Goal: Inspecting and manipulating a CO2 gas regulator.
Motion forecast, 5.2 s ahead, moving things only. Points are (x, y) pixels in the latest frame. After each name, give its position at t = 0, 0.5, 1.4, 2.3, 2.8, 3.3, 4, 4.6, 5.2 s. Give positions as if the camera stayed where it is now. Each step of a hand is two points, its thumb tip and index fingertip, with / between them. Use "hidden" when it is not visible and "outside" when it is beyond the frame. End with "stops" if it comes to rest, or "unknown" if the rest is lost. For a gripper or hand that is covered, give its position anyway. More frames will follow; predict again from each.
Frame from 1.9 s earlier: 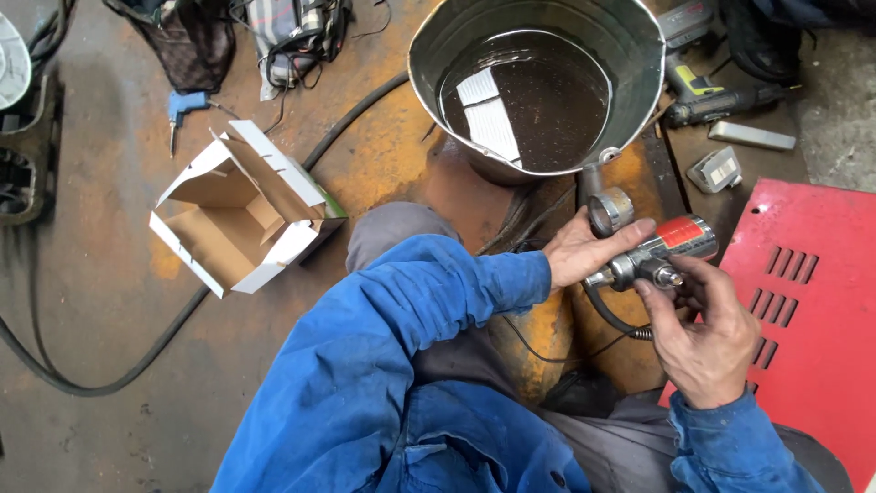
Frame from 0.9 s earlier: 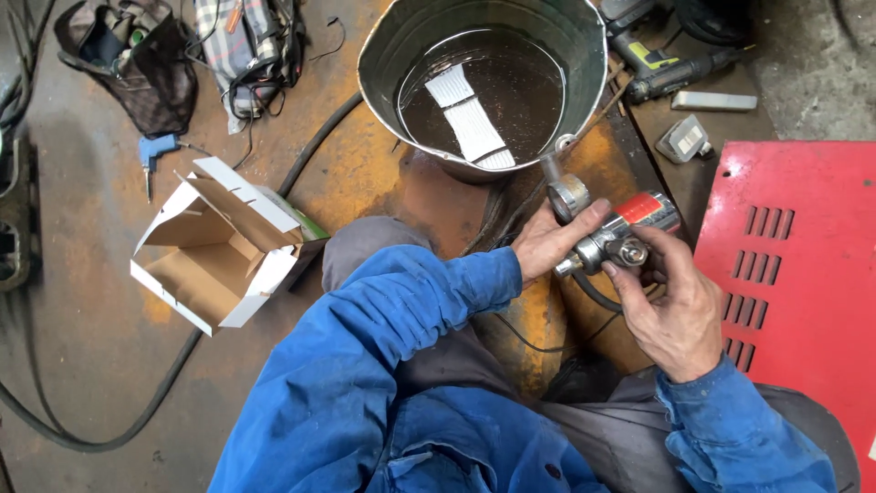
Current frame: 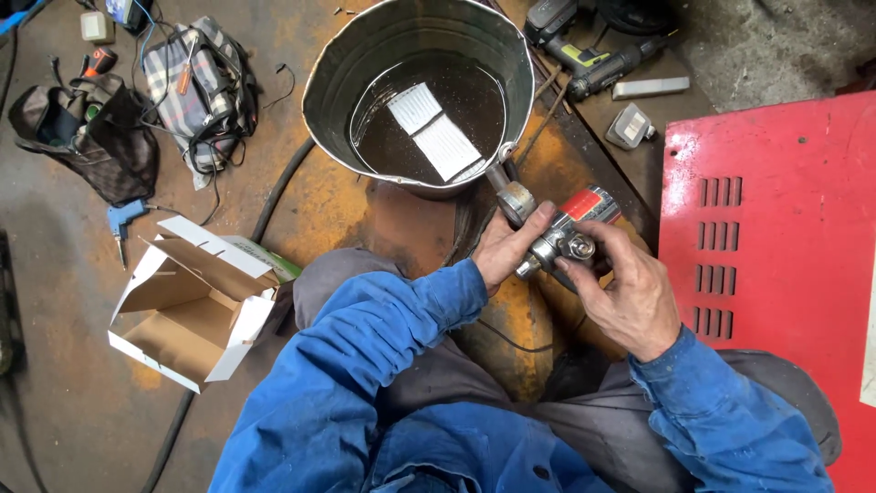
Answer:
chrome CO2 regulator with red label: (561, 229) (563, 229) (555, 247) (552, 247) (547, 242) stops
left hand: (544, 208)/(543, 209) (545, 207)/(542, 207) (541, 229)/(542, 227) (541, 230)/(546, 244) (530, 225)/(534, 241) (532, 224)/(540, 230) (525, 223)/(532, 222) stops
right hand: (565, 265)/(583, 225) (563, 267)/(583, 220) (555, 281)/(578, 246) (568, 272)/(588, 247) (558, 274)/(570, 228) (560, 272)/(580, 236) (553, 276)/(566, 236) stops

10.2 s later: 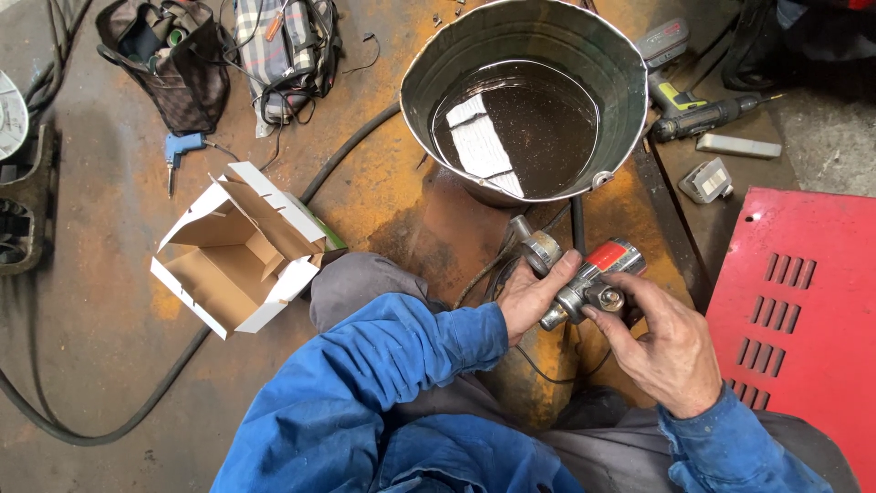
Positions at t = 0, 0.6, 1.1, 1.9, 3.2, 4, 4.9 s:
chrome CO2 regulator with red label: (584, 278) (577, 275) (592, 259) (588, 265) (585, 267) (582, 276) (573, 272)
left hand: (571, 255)/(563, 257) (566, 251)/(571, 257) (581, 242)/(581, 257) (578, 245)/(576, 254) (580, 247)/(579, 251) (580, 253)/(578, 258) (547, 247)/(553, 251)
right hand: (592, 316)/(610, 278) (591, 311)/(605, 268) (619, 287)/(647, 270) (606, 296)/(632, 263) (595, 303)/(599, 253) (590, 311)/(591, 270) (578, 308)/(593, 266)

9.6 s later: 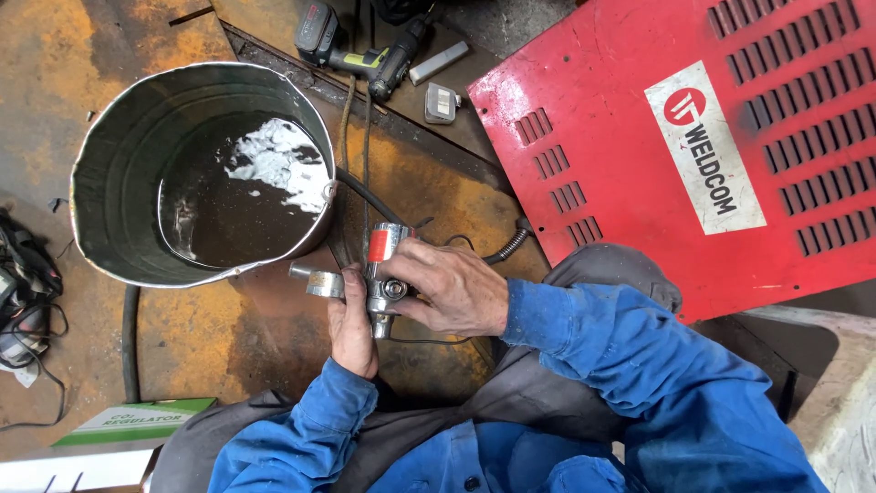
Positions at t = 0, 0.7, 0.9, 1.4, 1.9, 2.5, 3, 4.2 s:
chrome CO2 regulator with red label: (385, 271) (382, 271) (368, 248) (368, 247) (370, 267) (375, 276) (377, 275) (386, 281)
left hand: (347, 275)/(369, 262) (346, 272)/(357, 258) (340, 260)/(344, 245) (348, 259)/(340, 244) (350, 275)/(346, 262) (349, 277)/(356, 264) (351, 276)/(358, 264) (359, 279)/(373, 273)
right hand: (396, 315)/(381, 274) (396, 315)/(375, 277) (387, 295)/(376, 257) (390, 292)/(369, 252) (387, 306)/(381, 269) (387, 314)/(368, 277) (385, 322)/(383, 273) (385, 320)/(382, 275)

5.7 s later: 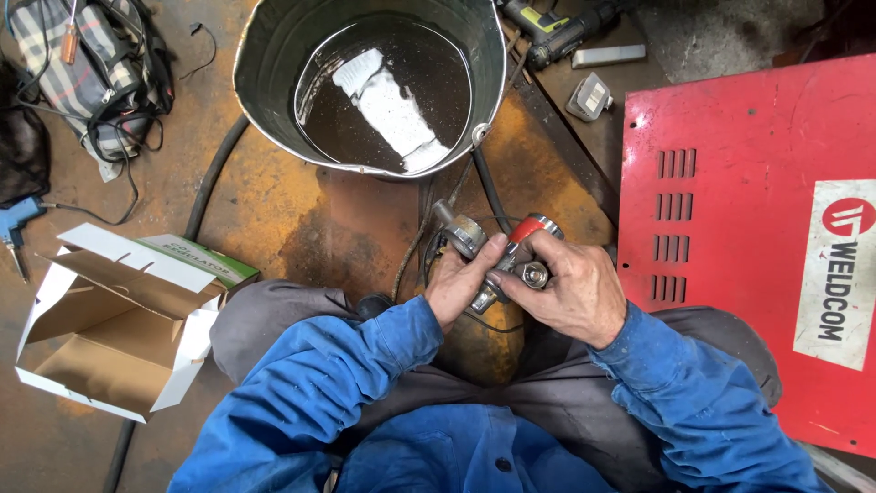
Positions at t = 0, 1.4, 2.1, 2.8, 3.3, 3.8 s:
chrome CO2 regulator with red label: (509, 255) (507, 258) (497, 242) (495, 230) stops
left hand: (499, 238)/(506, 238) (501, 242)/(506, 245) (482, 224)/(489, 221) (477, 219)/(460, 207) stops
right hand: (502, 279)/(518, 254) (490, 286)/(509, 269) (501, 282)/(502, 235) (503, 274)/(514, 233) (504, 275)/(516, 233) (505, 273)/(508, 228)

